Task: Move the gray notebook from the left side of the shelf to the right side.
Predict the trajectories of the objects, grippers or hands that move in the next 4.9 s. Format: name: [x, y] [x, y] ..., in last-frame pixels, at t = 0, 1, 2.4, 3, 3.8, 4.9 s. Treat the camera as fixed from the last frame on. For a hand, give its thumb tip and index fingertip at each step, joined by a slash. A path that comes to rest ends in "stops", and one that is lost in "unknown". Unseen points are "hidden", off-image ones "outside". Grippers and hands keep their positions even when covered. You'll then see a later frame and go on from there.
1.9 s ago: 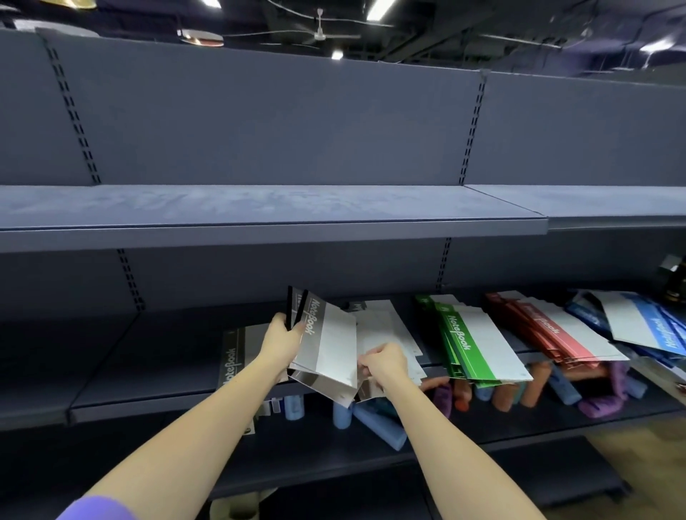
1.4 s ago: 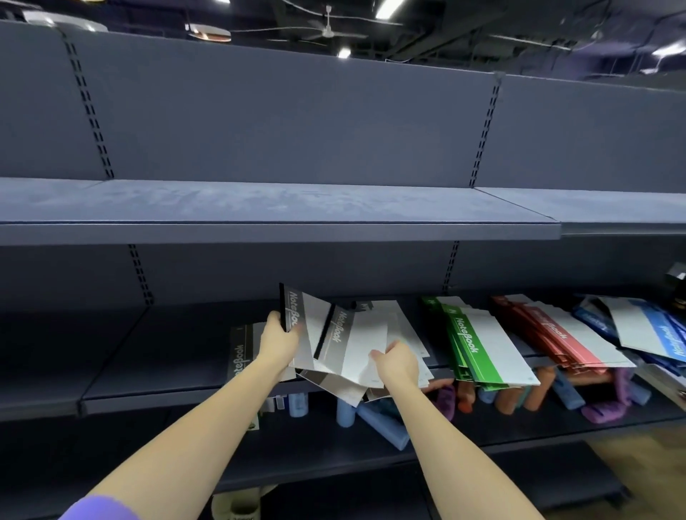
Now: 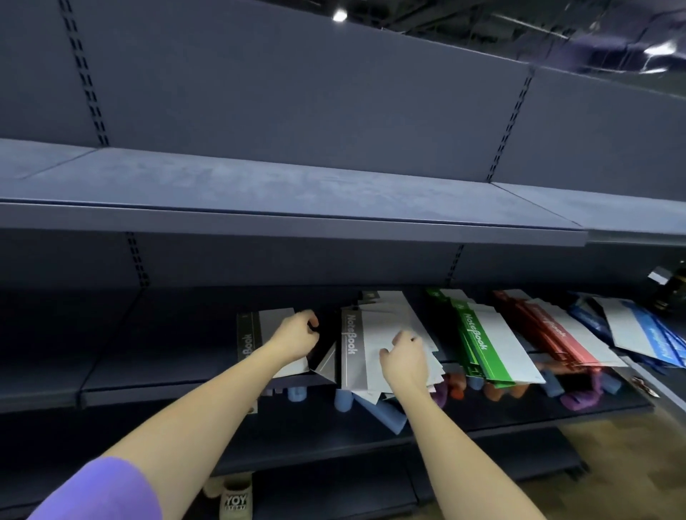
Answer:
gray notebook: [370, 347] [321, 360] hidden hidden hidden hidden
left hand: [312, 332]/[316, 327] outside outside outside outside outside
right hand: [388, 350]/[395, 345] outside/[12, 414] outside outside outside outside

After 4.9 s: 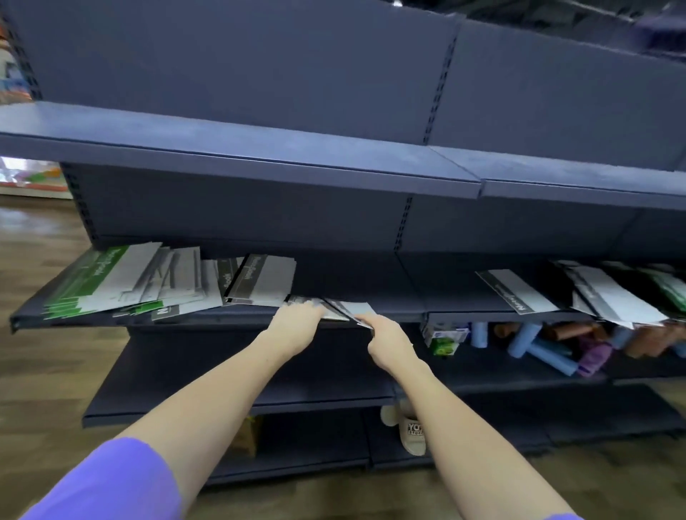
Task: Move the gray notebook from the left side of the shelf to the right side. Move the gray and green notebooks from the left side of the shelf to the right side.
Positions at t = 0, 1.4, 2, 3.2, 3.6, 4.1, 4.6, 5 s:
gray notebook: [352, 311] [662, 293] [666, 291] hidden hidden hidden hidden hidden
gray notebook: [312, 308] [635, 297] [615, 289] stops
left hand: [300, 319]/[316, 317] [598, 291]/[618, 277] [630, 311]/[617, 305] [574, 289]/[558, 276] [477, 306]/[459, 290] [363, 327]/[345, 316] [256, 309]/[246, 299] [217, 300]/[207, 286]
right hand: [386, 345]/[353, 314] outside outside [595, 298]/[580, 282] [505, 310]/[492, 289] [394, 328]/[382, 307] [282, 303]/[277, 294] [244, 298]/[247, 282]

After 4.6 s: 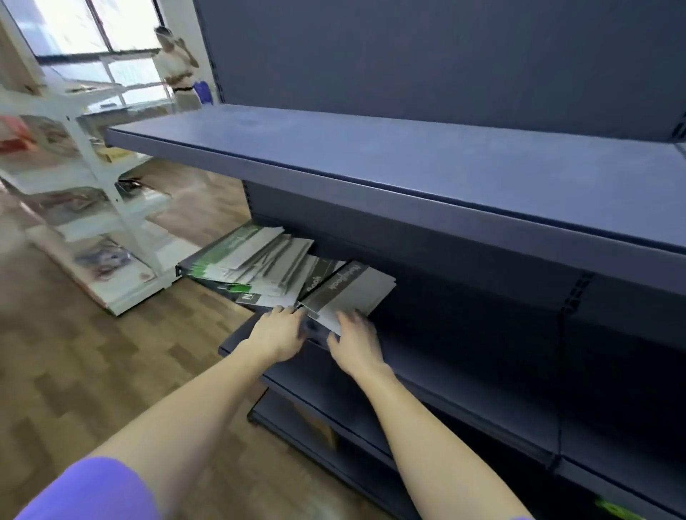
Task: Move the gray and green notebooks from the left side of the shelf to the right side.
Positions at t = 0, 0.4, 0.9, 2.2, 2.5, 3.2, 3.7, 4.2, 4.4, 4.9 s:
gray notebook: [350, 294] [350, 294] [349, 293] [305, 305] [306, 316] outside hidden hidden hidden hidden
green notebook: hidden hidden hidden [259, 282] [290, 293] outside outside hidden hidden hidden
left hand: [304, 329]/[304, 313] [285, 303]/[285, 285] [285, 300]/[281, 287] [250, 304]/[264, 304] [273, 299]/[294, 288] [621, 517]/outside outside unknown
right hand: [334, 334]/[339, 320] [310, 310]/[326, 292] [310, 311]/[320, 300] [300, 357]/[298, 324] [330, 361]/[325, 321] outside unknown

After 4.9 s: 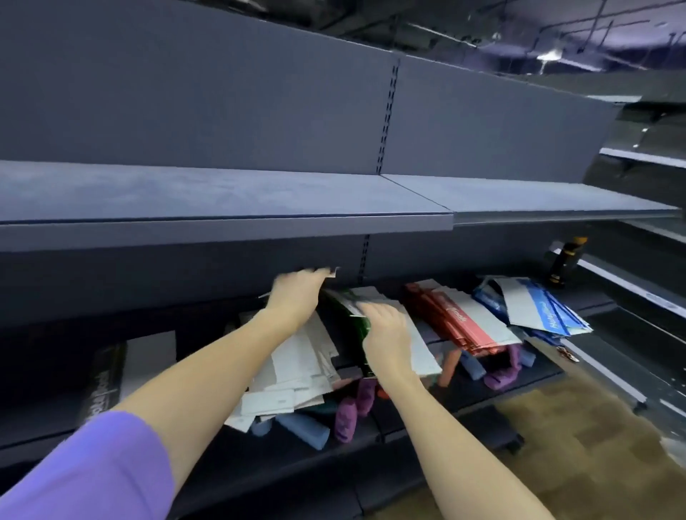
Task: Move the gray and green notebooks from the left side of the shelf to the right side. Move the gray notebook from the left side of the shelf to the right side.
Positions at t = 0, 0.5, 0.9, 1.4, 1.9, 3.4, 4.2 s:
gray notebook: [362, 309] [274, 345] [281, 349] stops
green notebook: [316, 278] [238, 307] [316, 300] [389, 336] [393, 339] hidden hidden
left hand: [306, 281]/[328, 262] [220, 317]/[238, 294] [300, 321]/[318, 293] [411, 371]/[409, 367] [392, 380]/[385, 349] outside outside
right hand: [378, 338]/[360, 311] [262, 387]/[256, 366] [347, 348]/[341, 333] [439, 365]/[434, 348] [420, 363]/[415, 347] outside outside

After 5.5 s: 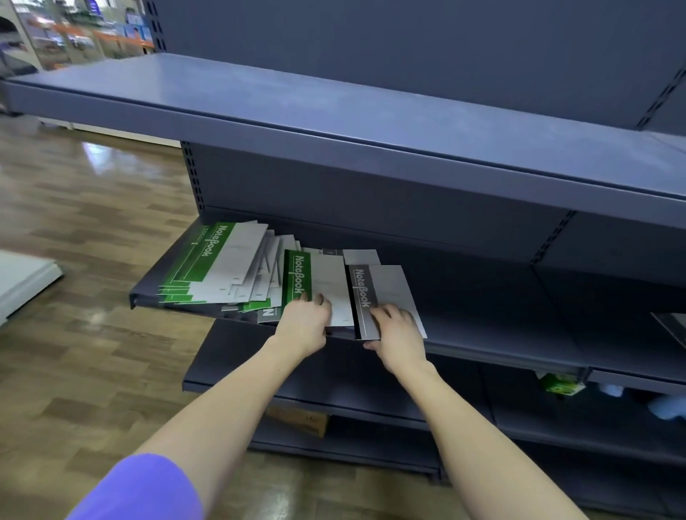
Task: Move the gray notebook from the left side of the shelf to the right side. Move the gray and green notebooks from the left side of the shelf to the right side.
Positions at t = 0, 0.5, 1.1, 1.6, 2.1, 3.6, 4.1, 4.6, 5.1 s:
gray notebook: [385, 298] [390, 312] [587, 363] outside outside outside outside outside hidden
green notebook: [316, 286] [324, 295] [512, 332] outside outside outside outside outside hidden
left hand: [317, 326]/[320, 303] [336, 334]/[339, 334] [525, 372]/[550, 339] outside outside outside outside outside [571, 375]/[549, 342]
right hand: [367, 342]/[372, 307] [407, 355]/[383, 325] [656, 419]/[629, 384] outside outside outside outside outside [604, 376]/[588, 342]

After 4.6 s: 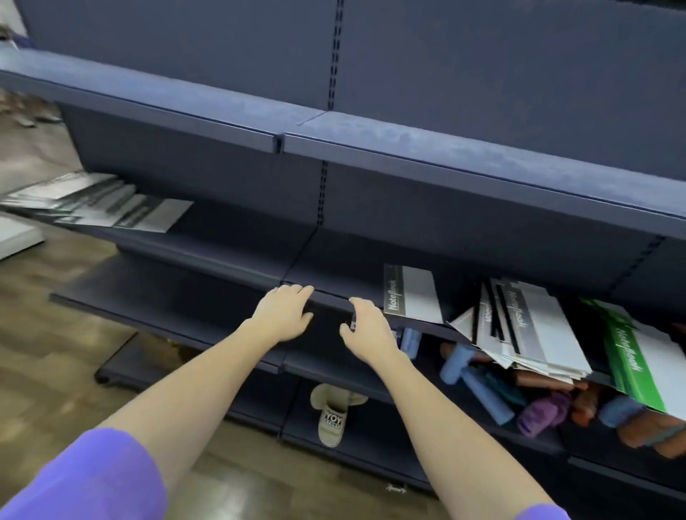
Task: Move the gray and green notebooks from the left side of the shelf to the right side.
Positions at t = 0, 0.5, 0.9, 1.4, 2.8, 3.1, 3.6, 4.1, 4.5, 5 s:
gray notebook: [156, 213] [156, 213] [156, 213] [156, 213] [193, 229] [194, 232] [197, 225] [161, 226] [163, 229] [153, 234]
green notebook: hidden hidden hidden hidden [126, 212] [130, 216] [125, 217] [114, 216] stops
left hand: [313, 310]/[311, 282] [229, 267]/[230, 248] [149, 237]/[152, 223] [104, 216]/[106, 204] [121, 235]/[129, 230] [114, 236]/[119, 215] [95, 237]/[106, 227] [109, 244]/[115, 214] [110, 242]/[118, 212] [98, 243]/[117, 211]
right hand: [344, 322]/[352, 297] [254, 271]/[262, 252] [191, 244]/[199, 229] [117, 228]/[133, 217] [146, 237]/[167, 234] [152, 246]/[169, 231] [167, 229]/[171, 238] [128, 238]/[137, 227] [136, 232]/[158, 232] [138, 234]/[152, 232]

